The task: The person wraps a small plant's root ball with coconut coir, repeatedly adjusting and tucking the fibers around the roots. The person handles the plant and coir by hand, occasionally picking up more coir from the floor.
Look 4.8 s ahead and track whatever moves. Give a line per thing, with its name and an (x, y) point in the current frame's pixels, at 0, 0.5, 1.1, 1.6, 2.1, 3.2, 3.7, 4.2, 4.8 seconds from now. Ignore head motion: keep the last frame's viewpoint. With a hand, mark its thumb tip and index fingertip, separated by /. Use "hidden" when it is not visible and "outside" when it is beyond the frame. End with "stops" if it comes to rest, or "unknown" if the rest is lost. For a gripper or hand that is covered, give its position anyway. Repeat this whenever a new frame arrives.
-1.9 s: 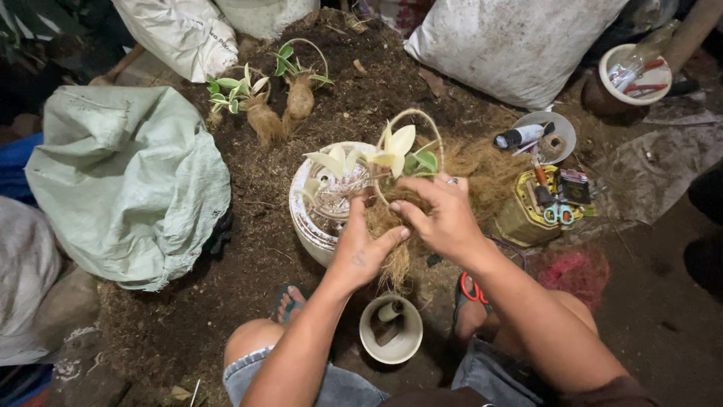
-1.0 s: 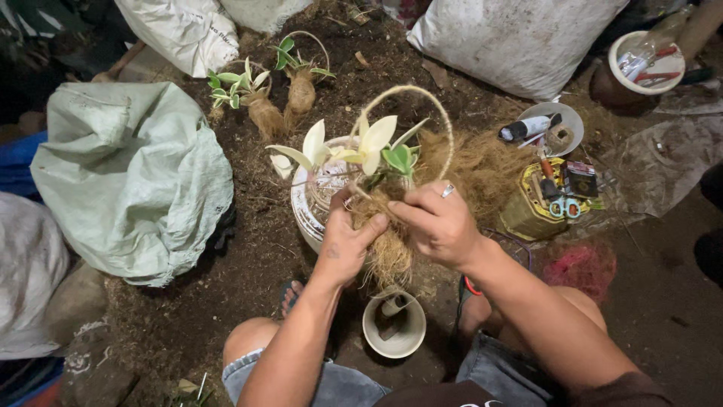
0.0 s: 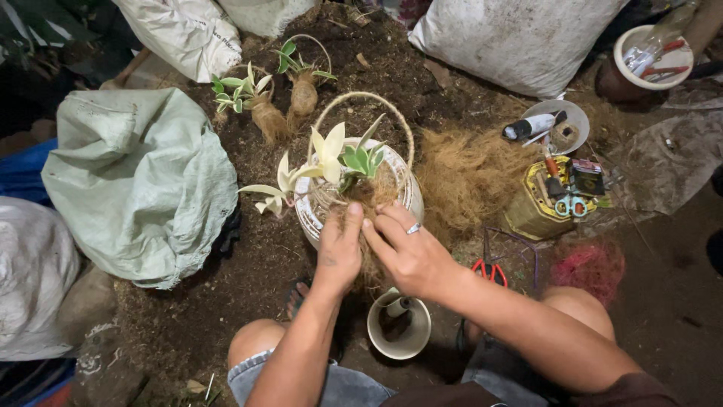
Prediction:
variegated plant with coir-wrapped root ball and twine hoop: (359, 187) (345, 186) (318, 184) (299, 181) (329, 193) (391, 258) (431, 319) (391, 271) (296, 186)
left hand: (354, 206)/(364, 205) (366, 215)/(367, 208) (334, 213)/(333, 180) (313, 210)/(313, 176) (343, 226)/(324, 184) (331, 263)/(344, 236) (376, 308)/(398, 282) (341, 297)/(346, 245) (290, 233)/(248, 192)
right hand: (381, 255)/(365, 221) (374, 278)/(361, 238) (415, 231)/(418, 180) (440, 194)/(435, 201) (449, 180)/(465, 184) (708, 286)/(703, 233) (619, 50)/(620, 46) (409, 162)/(407, 162) (458, 342)/(444, 331)

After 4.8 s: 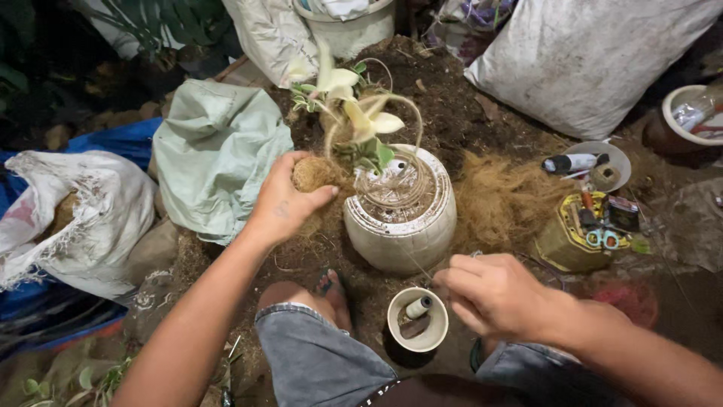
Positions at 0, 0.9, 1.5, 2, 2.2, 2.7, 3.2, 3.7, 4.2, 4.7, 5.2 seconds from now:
variegated plant with coir-wrapped root ball and twine hoop: (345, 156) (396, 230) (379, 219) (354, 167) (320, 145) (361, 171) (369, 184) (366, 193) (369, 207) (368, 202) (369, 200)
left hand: (333, 190)/(307, 155) (360, 235)/(398, 212) (313, 226)/(344, 201) (347, 207)/(335, 167) (326, 184)/(303, 153) (385, 188)/(354, 175) (379, 194)/(376, 185) (393, 203)/(357, 193) (397, 212)/(400, 212) (406, 230)/(401, 216) (382, 209)/(393, 219)
right hand: (455, 297)/(444, 284) (451, 143)/(437, 129) (550, 180)/(541, 169) (433, 205)/(435, 209) (448, 231)/(444, 237) (371, 260)/(364, 255) (390, 258)/(380, 237) (421, 231)/(412, 239) (384, 264)/(381, 258) (411, 243)/(404, 247) (391, 262)/(388, 261)

